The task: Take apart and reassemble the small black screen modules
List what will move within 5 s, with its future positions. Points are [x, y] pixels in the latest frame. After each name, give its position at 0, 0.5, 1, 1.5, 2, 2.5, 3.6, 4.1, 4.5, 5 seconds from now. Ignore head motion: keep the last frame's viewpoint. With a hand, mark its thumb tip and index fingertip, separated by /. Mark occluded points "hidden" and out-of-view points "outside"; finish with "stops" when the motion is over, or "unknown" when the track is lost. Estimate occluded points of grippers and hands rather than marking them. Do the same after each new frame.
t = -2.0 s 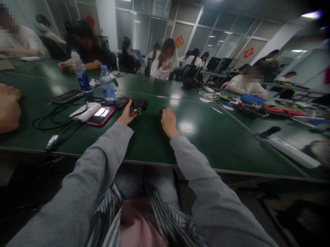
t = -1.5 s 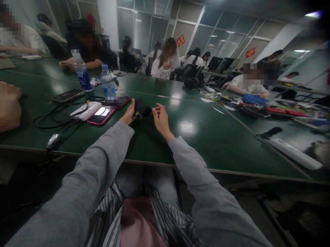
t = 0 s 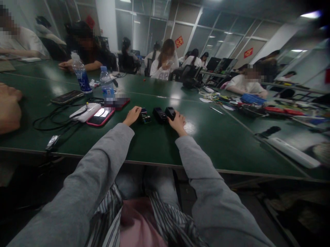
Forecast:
black module casing: [171, 113] [173, 114] [173, 114] [173, 114] [176, 114] [179, 114] [184, 118] [221, 134] [274, 156] [274, 156]
black module casing: [159, 115] [155, 113] [164, 106] [166, 110] [168, 115] stops
left hand: [141, 108]/[142, 110] [141, 108]/[142, 110] [139, 107]/[141, 110] [138, 107]/[141, 110] [134, 106]/[137, 107] [135, 113]/[135, 110] stops
right hand: [170, 117]/[177, 111] [154, 120]/[154, 110] [163, 113]/[165, 104] [153, 117]/[153, 108] [170, 110]/[171, 106] [179, 116]/[179, 111] [180, 121]/[186, 117] unknown

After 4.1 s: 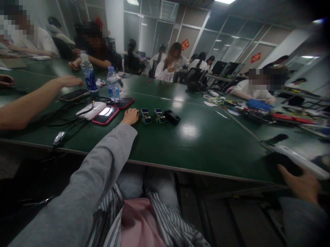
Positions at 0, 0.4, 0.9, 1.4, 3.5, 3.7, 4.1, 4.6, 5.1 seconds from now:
black module casing: [226, 138] [281, 164] [281, 164] [281, 164] hidden [253, 156] [163, 121] [156, 107] [156, 107]
green circuit board with screen: [159, 116] [159, 116] [160, 114] [159, 117] hidden [255, 152] [164, 118] [156, 104] [156, 104]

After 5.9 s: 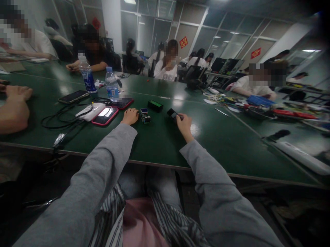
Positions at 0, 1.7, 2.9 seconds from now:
black module casing: [173, 115] [270, 158] [270, 158]
green circuit board with screen: [145, 115] [145, 115] [160, 114]
right hand: [177, 115]/[177, 115] [224, 127]/[236, 116] [164, 116]/[162, 119]

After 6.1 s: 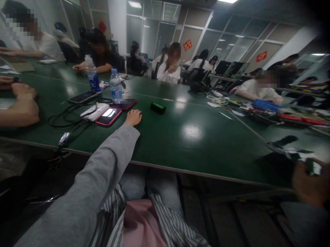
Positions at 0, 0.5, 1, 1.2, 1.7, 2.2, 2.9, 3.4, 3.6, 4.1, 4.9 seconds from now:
black module casing: [274, 165] [249, 151] [229, 141] [169, 126] [156, 119] [166, 116] [158, 116] [153, 115] [151, 115] [164, 110] [164, 111]
green circuit board with screen: hidden hidden [229, 137] [169, 123] [155, 117] [164, 116] hidden hidden hidden [153, 117] [152, 111]

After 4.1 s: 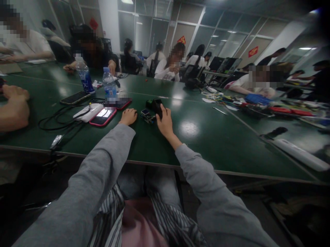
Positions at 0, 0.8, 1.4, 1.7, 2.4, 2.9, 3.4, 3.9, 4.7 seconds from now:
black module casing: [150, 104] [150, 104] [150, 104] [157, 101] [175, 114] [170, 116] [166, 115] [163, 114] [169, 110]
green circuit board with screen: [148, 115] [146, 109] stops
green circuit board with screen: [153, 103] [153, 103] [153, 103] [158, 101] [176, 112] hidden hidden hidden [153, 119]
right hand: [158, 115]/[160, 104] [147, 115]/[148, 108] [160, 98]/[159, 92] [162, 102]/[162, 102] [177, 119]/[179, 112] [163, 117]/[163, 110] [168, 109]/[172, 103] [164, 120]/[167, 114] [167, 115]/[170, 108]

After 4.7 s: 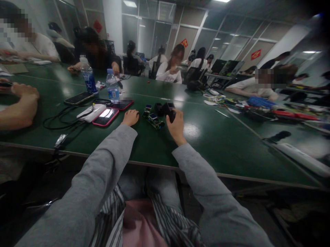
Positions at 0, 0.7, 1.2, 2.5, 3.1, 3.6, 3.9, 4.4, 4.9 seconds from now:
black module casing: [171, 112] [174, 120] [174, 120] [170, 118] [171, 113] [169, 112] [168, 115] stops
green circuit board with screen: [155, 121] [153, 120] stops
right hand: [169, 117]/[172, 110] [154, 124]/[154, 116] [150, 125]/[148, 118] [170, 122]/[170, 117] [157, 118]/[157, 113] [165, 117]/[166, 111] [166, 118]/[166, 117] [167, 119]/[168, 114] [168, 119]/[169, 113]

